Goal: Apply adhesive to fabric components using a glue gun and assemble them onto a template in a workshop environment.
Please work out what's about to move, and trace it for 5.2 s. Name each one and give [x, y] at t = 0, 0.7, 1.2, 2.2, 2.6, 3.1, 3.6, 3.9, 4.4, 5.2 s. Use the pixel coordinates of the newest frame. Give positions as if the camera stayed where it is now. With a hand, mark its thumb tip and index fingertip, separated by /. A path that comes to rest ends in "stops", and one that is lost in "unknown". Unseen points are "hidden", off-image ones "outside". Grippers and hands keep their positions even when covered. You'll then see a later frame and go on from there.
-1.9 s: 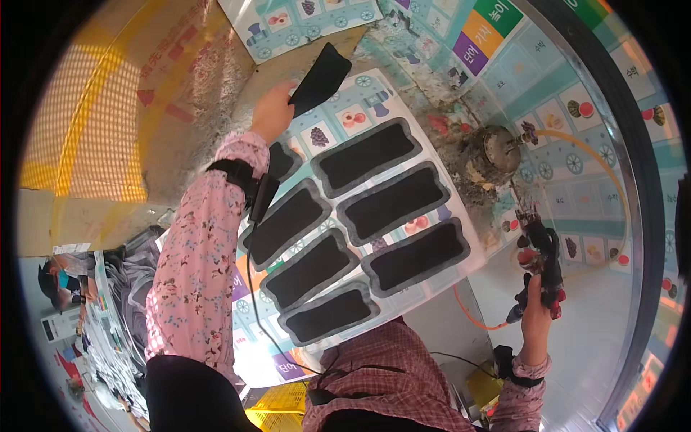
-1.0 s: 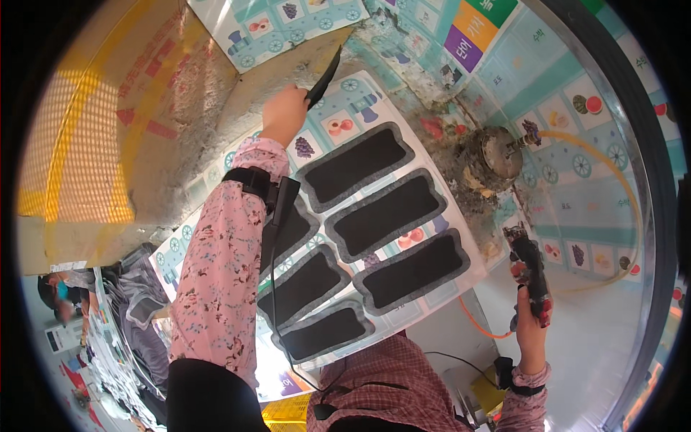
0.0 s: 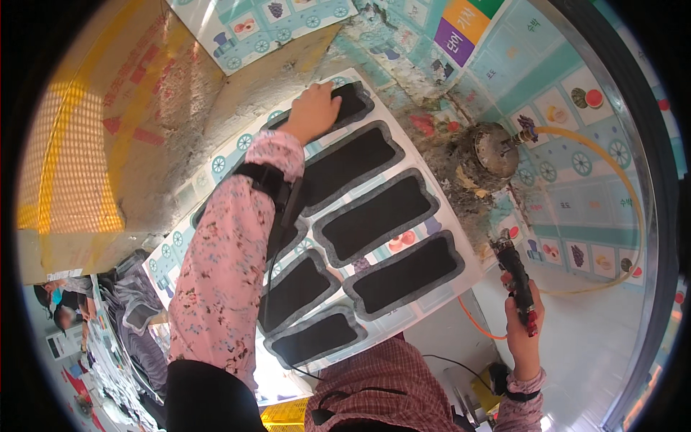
black glue spray gun with red knobs: [516, 281] [513, 283] [514, 289] [328, 105] [391, 121] [437, 113] [444, 103] [389, 211] [379, 245] [478, 197]
left hand: [343, 100]/[332, 80] [349, 93]/[340, 76] [383, 163]/[370, 123] [301, 417]/[306, 402] [298, 421]/[301, 404] [297, 417]/[297, 400] [301, 416]/[302, 399] [302, 415]/[303, 398] [306, 416]/[306, 397] [308, 418]/[308, 400]
right hand: [507, 303]/[512, 282] [505, 306]/[516, 281] [504, 309]/[511, 290] [310, 121]/[353, 157] [371, 140]/[412, 181] [416, 131]/[443, 165] [426, 117]/[447, 157] [372, 236]/[398, 249] [359, 267]/[387, 269] [453, 216]/[465, 232]

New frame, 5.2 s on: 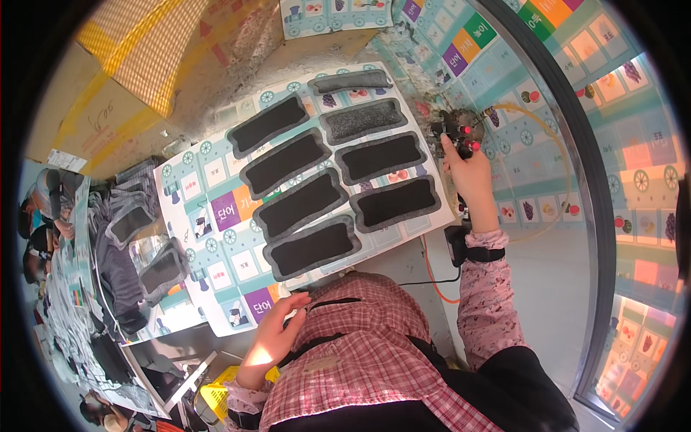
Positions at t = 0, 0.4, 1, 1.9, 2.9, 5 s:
black glue spray gun with red knobs: [456, 133] [419, 149] [459, 133] [455, 179] [463, 184] [454, 226]
left hand: [304, 314]/[305, 296] [307, 313]/[308, 295] [307, 317]/[308, 299] [308, 325]/[309, 306] [318, 325]/[319, 307] [299, 356]/[300, 339]
right hand: [441, 140]/[446, 159] [410, 160]/[417, 173] [446, 138]/[447, 161] [445, 184]/[448, 202] [455, 190]/[455, 201] [443, 230]/[444, 249]

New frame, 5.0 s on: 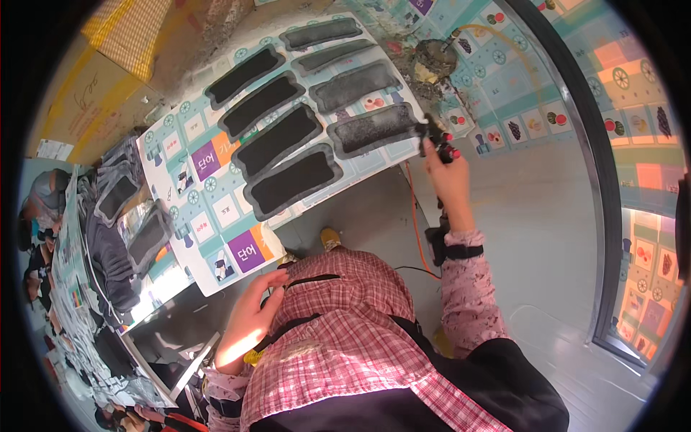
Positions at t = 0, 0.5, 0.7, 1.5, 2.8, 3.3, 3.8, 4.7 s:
black glue spray gun with red knobs: [437, 139] [448, 155] [441, 151] [407, 93] [269, 42] [289, 51] [294, 50] [313, 73]
left hand: [282, 292]/[283, 274] [280, 291]/[281, 273] [282, 292]/[284, 273] [266, 286]/[267, 269] [246, 266]/[248, 251] [245, 263]/[248, 249] [242, 261]/[245, 247] [246, 264]/[249, 250]
right hand: [425, 143]/[431, 167] [437, 158]/[441, 179] [432, 156]/[435, 176] [388, 106]/[400, 112] [253, 51]/[277, 64] [276, 62]/[296, 79] [282, 59]/[300, 76] [298, 83]/[319, 97]

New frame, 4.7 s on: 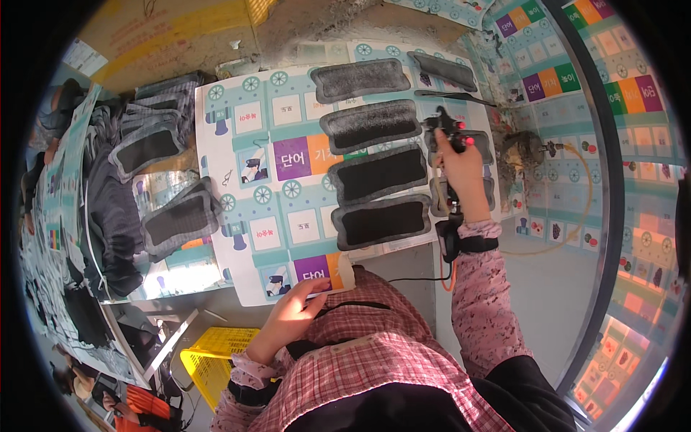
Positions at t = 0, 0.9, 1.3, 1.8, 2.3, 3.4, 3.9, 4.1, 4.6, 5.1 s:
black glue spray gun with red knobs: [450, 130] [443, 151] [402, 162] [425, 184] [418, 210] [453, 207] [462, 209] [413, 222] [457, 189] [447, 260]
left hand: [326, 298]/[326, 281] [331, 300]/[329, 283] [339, 302]/[336, 284] [352, 310]/[349, 292] [366, 332]/[364, 316] [335, 343]/[334, 327] [338, 342]/[335, 325] [342, 340]/[340, 324] [341, 339]/[340, 323] [349, 339]/[348, 322]
right hand: [436, 133]/[441, 153] [425, 157]/[430, 176] [392, 171]/[401, 188] [411, 195]/[414, 204] [407, 217]/[419, 226] [441, 212]/[444, 221] [446, 216]/[449, 227] [407, 230]/[419, 241] [446, 196]/[447, 215] [439, 273]/[448, 274]

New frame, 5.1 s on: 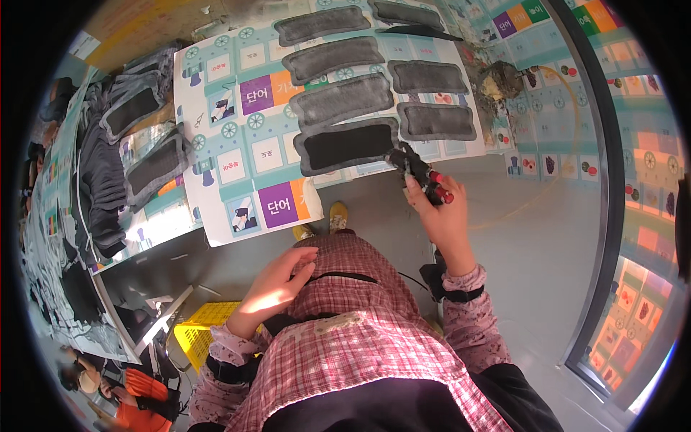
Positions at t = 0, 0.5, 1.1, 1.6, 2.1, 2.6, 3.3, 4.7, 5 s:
black glue spray gun with red knobs: [419, 173] [392, 181] [409, 182] [360, 204] [379, 210] [430, 182] [426, 186] [496, 130] [482, 140]
left hand: [313, 269]/[314, 252] [306, 282]/[306, 265] unknown
right hand: [410, 186]/[423, 193] [381, 185]/[395, 195] [399, 189]/[408, 194] [355, 207]/[370, 209] [371, 217]/[384, 215] [419, 187]/[427, 197] [419, 190]/[430, 198] [453, 114]/[454, 99] [489, 166]/[498, 141]

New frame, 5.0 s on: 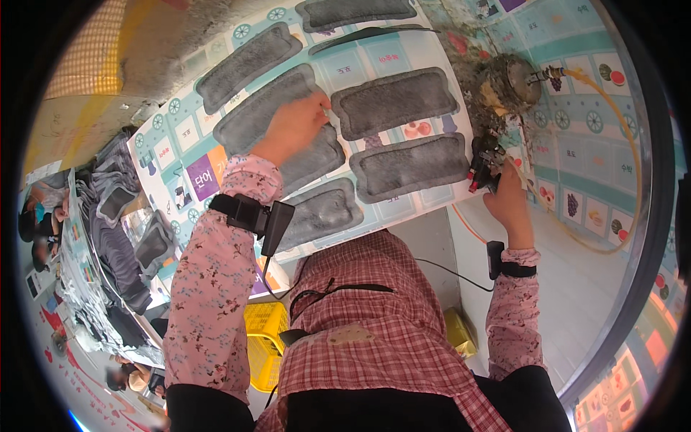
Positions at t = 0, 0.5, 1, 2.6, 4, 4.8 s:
black glue spray gun with red knobs: [484, 162] [513, 159] [424, 185] [501, 130] [479, 160] [480, 162]
colorful printed template sheet: hidden hidden hidden [74, 258] [86, 275] [119, 247]
left hand: [323, 116]/[323, 110] [320, 101]/[320, 93] [339, 251]/[344, 240] [159, 273]/[156, 269] [149, 299]/[144, 289] [223, 268]/[239, 253]
right hand: [493, 193]/[508, 159] [511, 182]/[519, 164] [414, 203]/[432, 188] [495, 162]/[504, 131] [443, 216]/[463, 192] [380, 195]/[384, 183]

